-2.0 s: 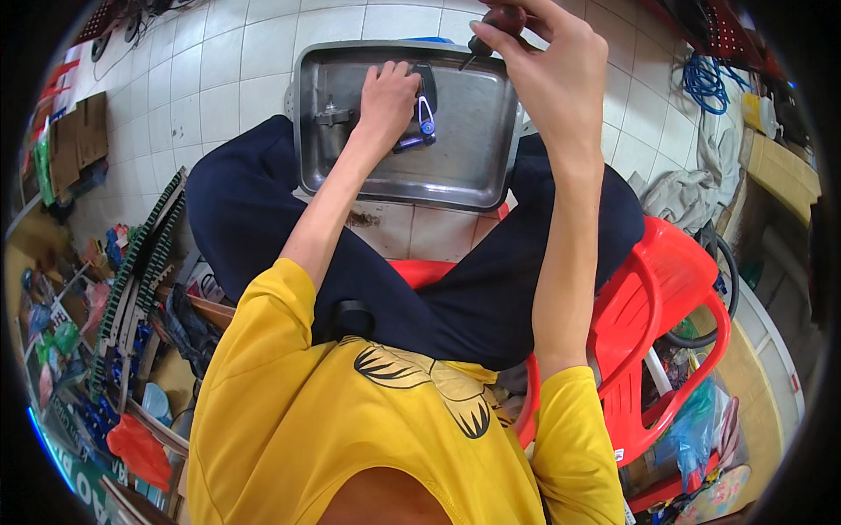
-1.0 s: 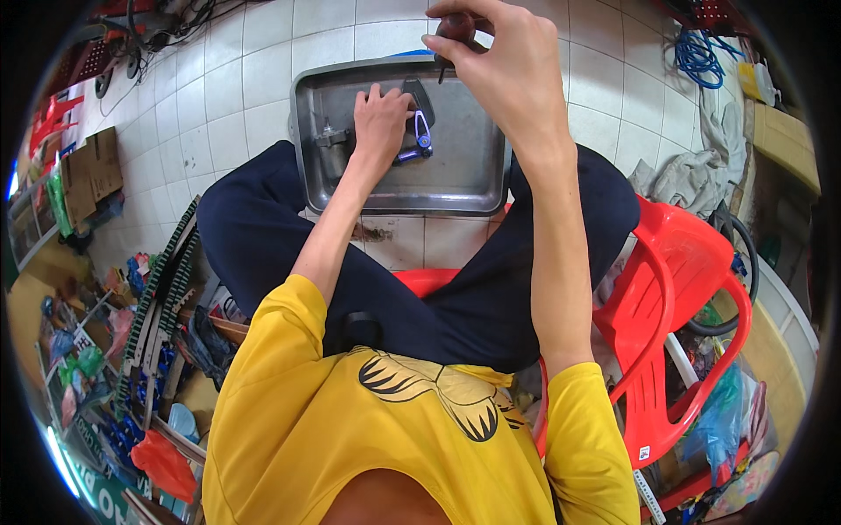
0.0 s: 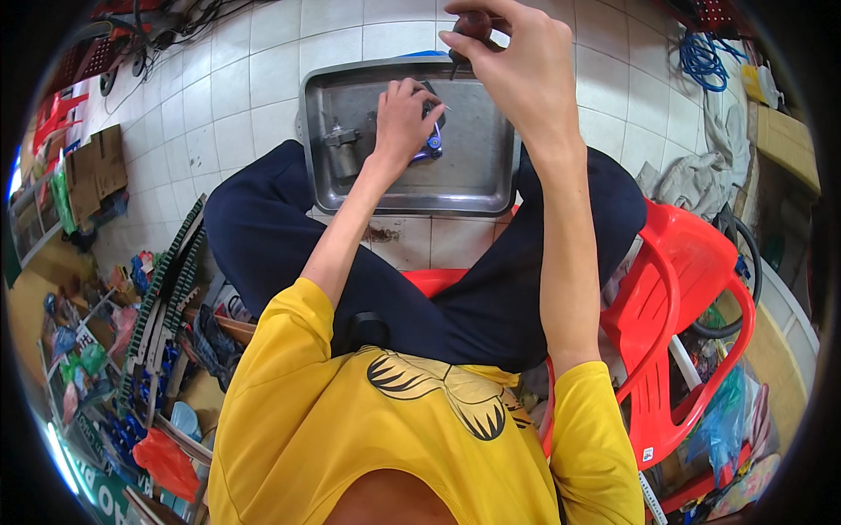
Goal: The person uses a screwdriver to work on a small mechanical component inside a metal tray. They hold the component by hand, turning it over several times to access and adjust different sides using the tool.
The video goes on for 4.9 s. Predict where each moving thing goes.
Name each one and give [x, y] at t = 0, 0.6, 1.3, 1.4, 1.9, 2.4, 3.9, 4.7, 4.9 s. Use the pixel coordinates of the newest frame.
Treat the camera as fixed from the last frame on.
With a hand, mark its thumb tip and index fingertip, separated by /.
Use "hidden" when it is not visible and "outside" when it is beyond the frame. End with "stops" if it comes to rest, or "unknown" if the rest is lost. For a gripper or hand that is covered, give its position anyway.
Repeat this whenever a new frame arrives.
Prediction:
screwdriver with dark red handle: [465, 41] [424, 61] [405, 77] [402, 79] [406, 83] [406, 85] [398, 52] [410, 77] [409, 78]
left hand: [441, 108]/[433, 102] [364, 118]/[346, 102] [423, 194]/[418, 166] [430, 200]/[427, 168] [425, 195]/[426, 162] [426, 191]/[429, 164] [418, 186]/[420, 148] [412, 181]/[413, 146] [413, 181]/[414, 146]
right hand: [457, 35]/[457, 13] [417, 52]/[420, 17] [401, 72]/[398, 39] [401, 74]/[396, 40] [400, 81]/[395, 43] [404, 90]/[392, 50] [398, 37]/[405, 7] [403, 70]/[403, 42] [408, 77]/[405, 51]

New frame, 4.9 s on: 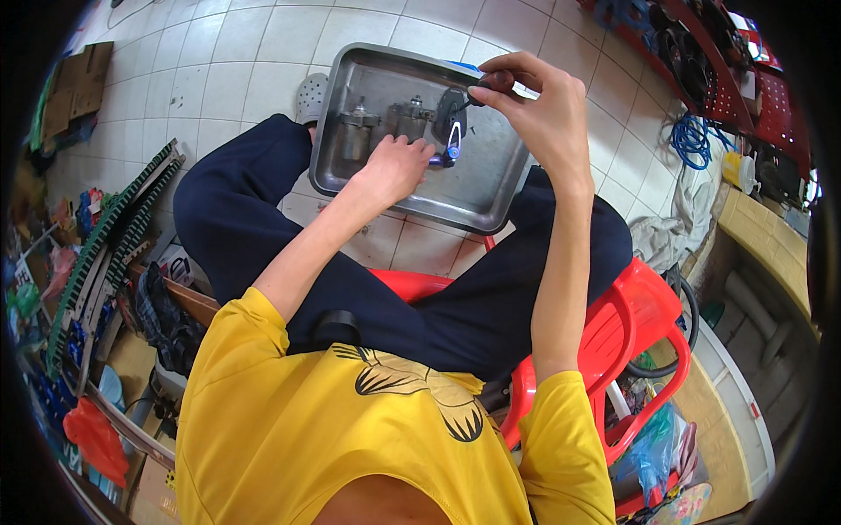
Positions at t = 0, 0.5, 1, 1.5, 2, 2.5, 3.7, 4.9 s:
screwdriver with dark red handle: [482, 92] [484, 97] [477, 98] [473, 110] [459, 111] [474, 116] [465, 97] [464, 99]
left hand: [416, 182]/[426, 149] [417, 183]/[428, 150] [418, 183]/[429, 152] [446, 146]/[438, 104] [464, 127]/[467, 93] [476, 129]/[474, 97] [460, 117]/[462, 87] [456, 117]/[456, 84]
right hand: [482, 91]/[489, 66] [484, 96]/[489, 71] [475, 103]/[475, 78] [474, 120]/[458, 88] [472, 127]/[481, 95] [472, 126]/[485, 94] [461, 117]/[467, 84] [457, 106]/[470, 86]

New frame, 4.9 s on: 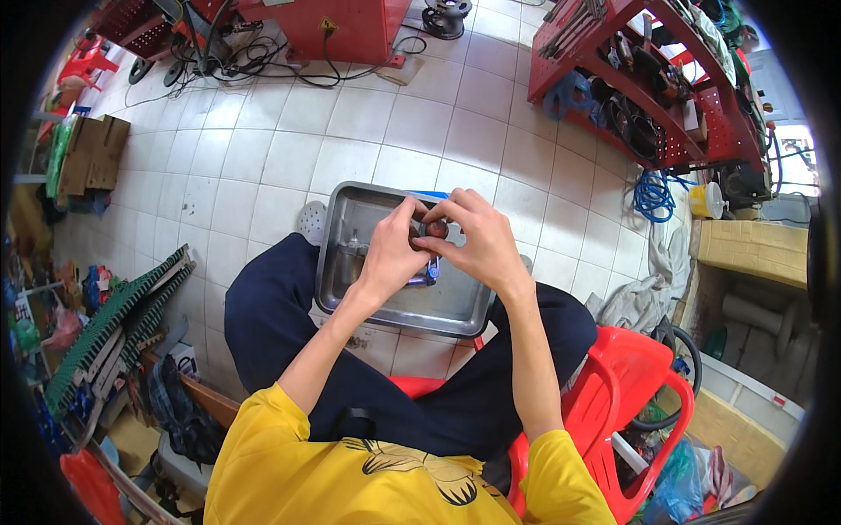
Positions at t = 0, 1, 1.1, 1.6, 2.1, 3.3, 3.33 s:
screwdriver with dark red handle: [432, 231] [438, 232] [442, 232] [451, 239] [461, 244] [460, 215] [461, 215]
left hand: [429, 246]/[426, 218] [431, 252]/[427, 227] [432, 255]/[427, 231] [410, 282]/[406, 251] [410, 283]/[408, 257] [410, 266]/[411, 250] [409, 264]/[410, 249]
right hand: [427, 239]/[435, 221] [426, 239]/[444, 221] [431, 239]/[448, 223] [438, 246]/[455, 229] [458, 250]/[462, 234] [460, 206]/[473, 203] [460, 205]/[473, 203]

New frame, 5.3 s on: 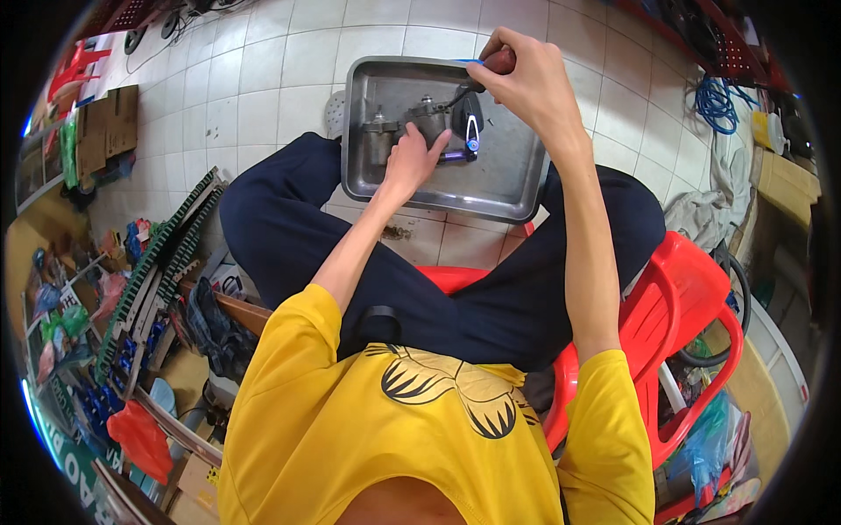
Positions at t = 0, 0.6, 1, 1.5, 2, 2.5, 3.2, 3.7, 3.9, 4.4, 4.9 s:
screwdriver with dark red handle: [480, 77] [484, 77] [487, 76] [488, 82] [492, 79] [487, 77] [474, 82] [472, 87] [472, 88] [470, 85] [466, 88]
left hand: [447, 137]/[413, 137] [453, 132]/[428, 145] [454, 137]/[419, 135] [449, 134]/[414, 138] [457, 141]/[422, 145] [432, 138]/[402, 130] [445, 118]/[417, 103] [441, 117]/[413, 102] [442, 115]/[412, 102] [447, 120]/[418, 96] [449, 121]/[423, 97]
right hand: [480, 70]/[490, 65] [485, 64]/[496, 60] [488, 64]/[499, 60] [491, 69]/[500, 64] [496, 66]/[507, 61] [489, 68]/[497, 60] [471, 80]/[478, 69] [467, 87]/[478, 76] [469, 93]/[473, 78] [466, 87]/[468, 76] [459, 94]/[461, 79]

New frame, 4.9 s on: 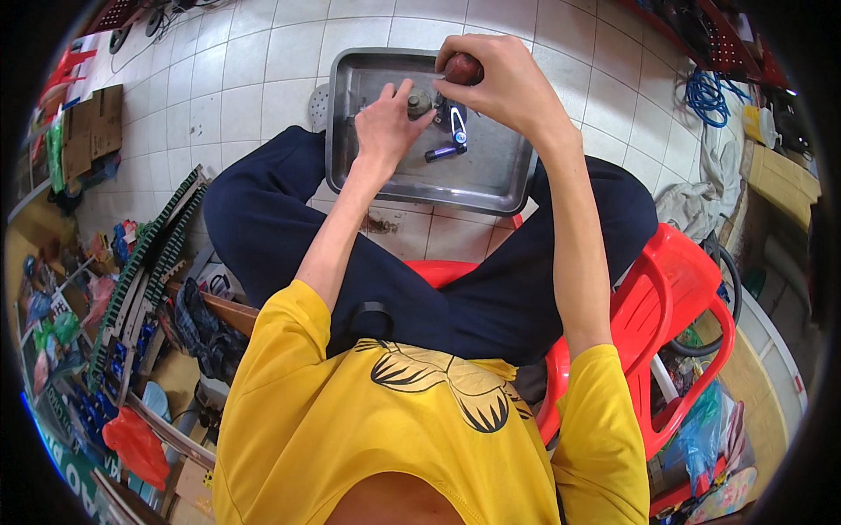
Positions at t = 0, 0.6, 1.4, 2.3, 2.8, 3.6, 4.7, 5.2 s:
screwdriver with dark red handle: [453, 79] [456, 76] [454, 84] [439, 78] [429, 79] [405, 72] [431, 70] [425, 66]
left hand: [436, 112]/[409, 89] [434, 113]/[407, 89] [435, 111]/[405, 94] [435, 114]/[401, 100] [419, 112]/[385, 97] [415, 107]/[381, 96] [428, 107]/[394, 95] [427, 108]/[394, 90]
right hand: [447, 84]/[449, 70] [449, 80]/[452, 67] [437, 95]/[450, 75] [425, 91]/[420, 69] [412, 90]/[413, 69] [401, 75]/[395, 60] [413, 75]/[407, 42] [398, 77]/[415, 60]

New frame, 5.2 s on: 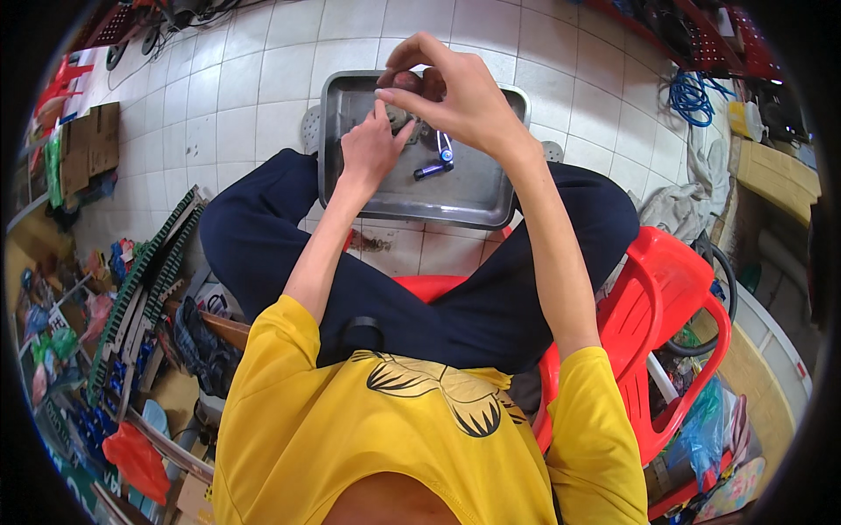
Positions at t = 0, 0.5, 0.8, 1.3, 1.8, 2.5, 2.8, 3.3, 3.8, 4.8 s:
right hand: [382, 101]/[398, 84] [377, 104]/[380, 87] [378, 95]/[390, 76] [400, 88]/[399, 64] [391, 95]/[391, 77] [388, 82]/[394, 68] [393, 81]/[400, 69] [392, 86]/[397, 60] [397, 99]/[393, 77] [391, 99]/[394, 74]

